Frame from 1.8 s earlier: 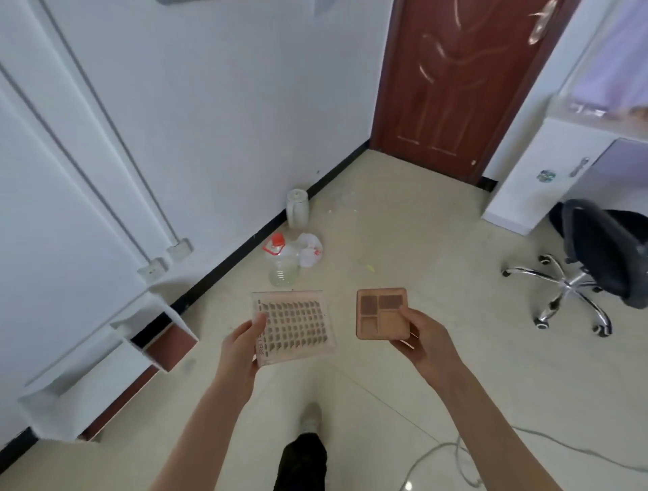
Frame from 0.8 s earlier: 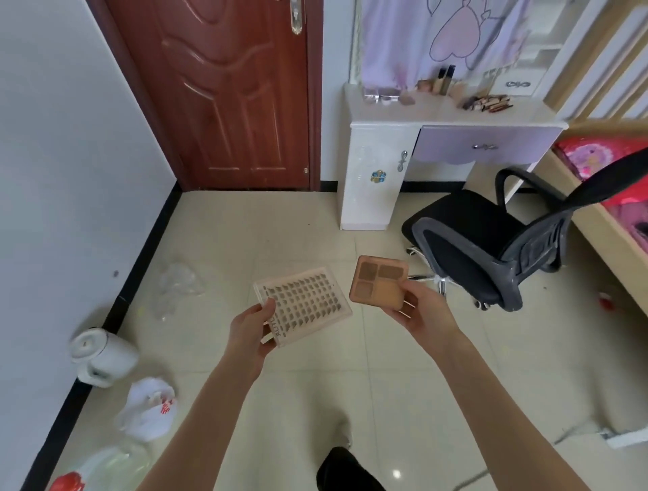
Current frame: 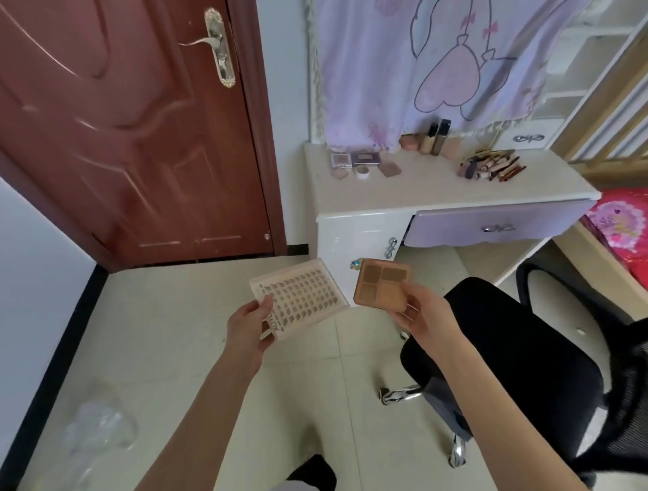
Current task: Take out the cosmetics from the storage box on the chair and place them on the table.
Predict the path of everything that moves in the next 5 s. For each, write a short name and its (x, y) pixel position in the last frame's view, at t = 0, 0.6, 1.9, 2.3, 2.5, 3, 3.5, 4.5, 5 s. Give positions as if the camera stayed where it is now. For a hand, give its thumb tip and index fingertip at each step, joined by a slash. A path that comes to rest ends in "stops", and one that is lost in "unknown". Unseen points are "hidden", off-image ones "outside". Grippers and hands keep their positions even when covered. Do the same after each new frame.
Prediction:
clear false eyelash box: (300, 297) (323, 183) (413, 143) (535, 147) (555, 157) (553, 162) (557, 145) hidden hidden
tan four-pan palette: (383, 284) (374, 196) (367, 182) (367, 182) (367, 182) (367, 182) (367, 182) hidden hidden
left hand: (272, 299)/(274, 297) (302, 186)/(303, 190) (393, 131)/(396, 135) (457, 173)/(450, 169) (464, 185)/(456, 174) (462, 194)/(453, 174) (468, 175)/(456, 173) (174, 216)/(145, 232) outside
right hand: (401, 285)/(395, 283) (384, 193)/(380, 195) (433, 153)/(426, 157) (549, 160)/(544, 160) (568, 169)/(567, 165) (565, 172)/(563, 177) (543, 151)/(551, 154) (181, 183)/(161, 179) outside

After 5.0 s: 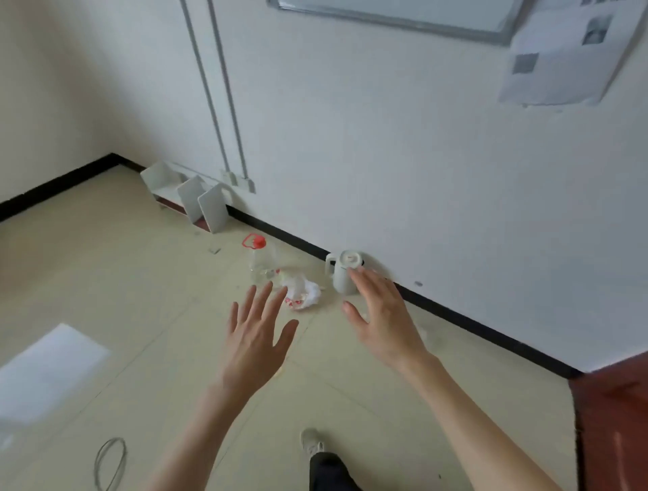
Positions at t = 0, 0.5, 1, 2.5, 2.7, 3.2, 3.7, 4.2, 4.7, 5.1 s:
left hand: (294, 321)/(285, 287) (158, 263)/(135, 248) (1, 239)/outside outside outside outside outside outside outside outside
right hand: (342, 297)/(348, 267) (181, 227)/(179, 210) (20, 205)/(24, 197) outside outside outside outside outside outside outside

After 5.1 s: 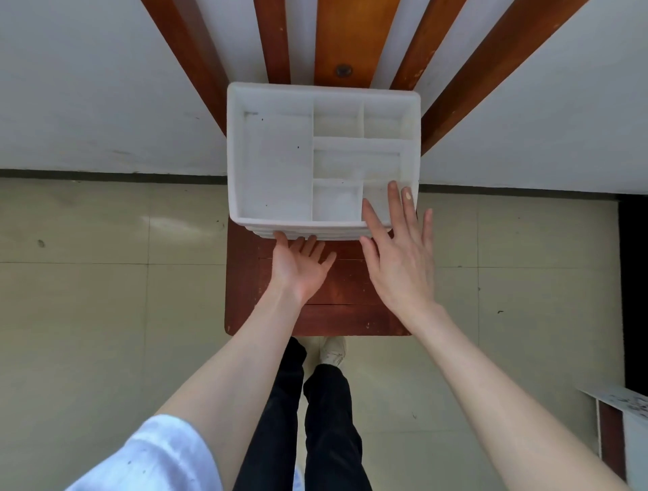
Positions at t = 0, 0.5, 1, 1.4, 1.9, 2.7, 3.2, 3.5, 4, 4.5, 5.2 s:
nine-pan eyeshadow palette: hidden hidden (287, 249) (287, 249) (287, 246) (302, 268) (278, 291) (263, 316) (255, 260) (237, 254) (356, 301)
white palette and pink blush stack: hidden hidden (339, 252) (339, 252) (332, 250) (333, 261) (336, 289) (361, 300) (379, 257) (387, 254) (471, 338)
clear plastic drawer: (312, 236) (313, 254) (318, 275) (318, 277) (318, 277) (318, 277) (318, 277) (318, 277) (315, 256) (315, 246) hidden
left hand: (283, 226)/(308, 235) (283, 260)/(310, 263) (286, 303)/(315, 300) (300, 297)/(308, 287) (298, 282)/(297, 246) (291, 276)/(283, 248) (258, 282)/(263, 285) (245, 315)/(256, 311) (242, 276)/(253, 259) (245, 270)/(259, 251) (343, 320)/(337, 324)
right hand: (364, 233)/(367, 202) (364, 238)/(370, 196) (366, 242)/(369, 196) (363, 279)/(359, 258) (329, 269)/(335, 244) (329, 255)/(359, 248) (333, 291)/(340, 286) (363, 302)/(363, 295) (374, 265)/(362, 249) (382, 261)/(375, 245) (474, 340)/(467, 325)

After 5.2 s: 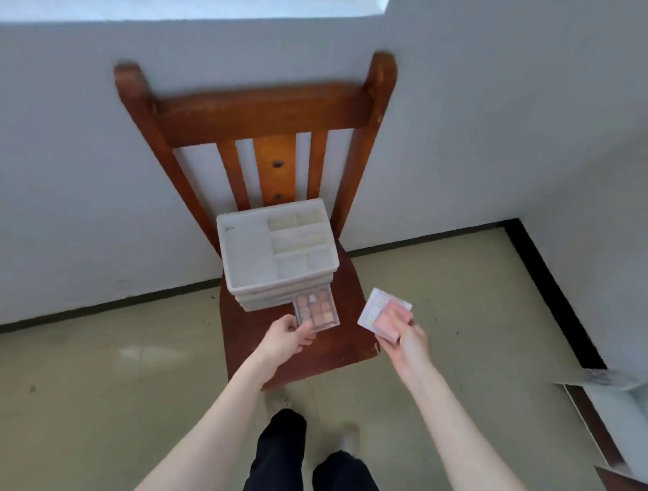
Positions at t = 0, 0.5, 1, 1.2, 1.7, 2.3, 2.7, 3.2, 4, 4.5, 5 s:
nine-pan eyeshadow palette: (316, 309) outside hidden hidden hidden hidden hidden hidden hidden hidden hidden
white palette and pink blush stack: (386, 315) outside hidden hidden hidden hidden hidden hidden hidden hidden hidden
left hand: (311, 321)/(309, 329) outside unknown
right hand: (387, 315)/(385, 311) outside unknown

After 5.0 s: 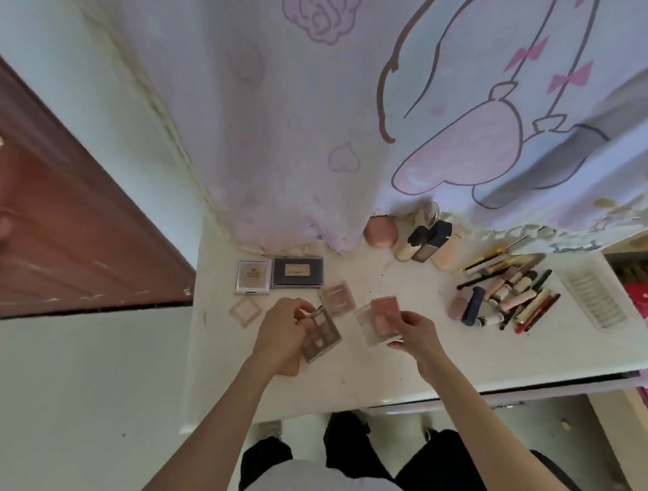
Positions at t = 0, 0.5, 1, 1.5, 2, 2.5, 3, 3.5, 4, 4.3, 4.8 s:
nine-pan eyeshadow palette: (318, 334) (337, 325) (343, 330) (346, 335) (349, 337) (341, 343) stops
white palette and pink blush stack: (381, 320) (381, 307) (369, 308) (368, 311) (371, 325) (375, 321) stops
black mirrored powder compact: (298, 271) (298, 271) (298, 271) (298, 271) (298, 271) (298, 271) (293, 271) (306, 258) (311, 283) (319, 286) (334, 285)
left hand: (311, 321)/(316, 310) (325, 311)/(329, 297) (353, 333)/(331, 302) (351, 338)/(336, 310) (356, 345)/(340, 317) (334, 333)/(318, 308) (285, 284)/(265, 262) (282, 272)/(269, 255) (297, 278)/(294, 259) (309, 298)/(296, 279) (341, 302)/(327, 275)
right hand: (387, 314)/(384, 317) (389, 293)/(389, 293) (378, 298)/(376, 285) (382, 312)/(381, 297) (387, 332)/(372, 315) (359, 318)/(346, 304) (299, 284)/(292, 256) (312, 264)/(307, 260) (328, 282)/(321, 256) (352, 252)/(321, 275) (353, 268)/(337, 250)

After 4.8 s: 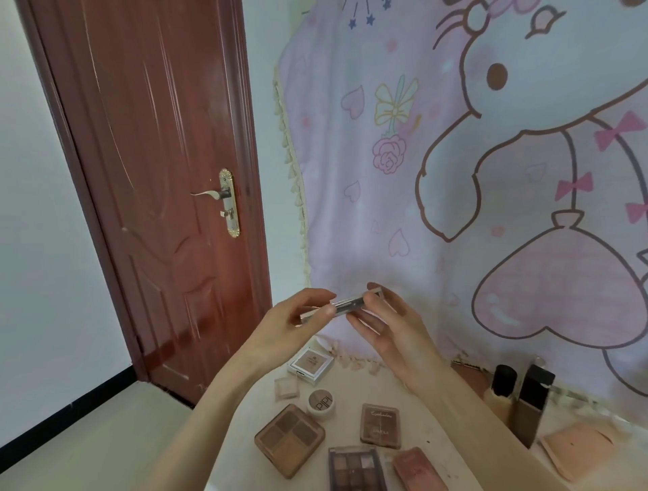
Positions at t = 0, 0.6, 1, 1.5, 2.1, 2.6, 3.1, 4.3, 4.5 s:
black mirrored powder compact: (342, 306) (323, 315) (319, 328) (317, 328) (314, 325) (311, 330) stops
left hand: (336, 304)/(340, 296) (323, 322)/(338, 306) (324, 323)/(332, 305) (310, 343)/(300, 307) (305, 340)/(298, 319) (301, 344)/(295, 323) (295, 345)/(286, 326) (294, 342)/(280, 325) (287, 347)/(283, 332)
right hand: (362, 295)/(359, 288) (341, 313)/(342, 298) (333, 323)/(337, 306) (331, 333)/(333, 311) (320, 334)/(331, 309) (314, 337)/(323, 336) (332, 312)/(332, 326) (340, 328)/(335, 338) (331, 345)/(331, 349)

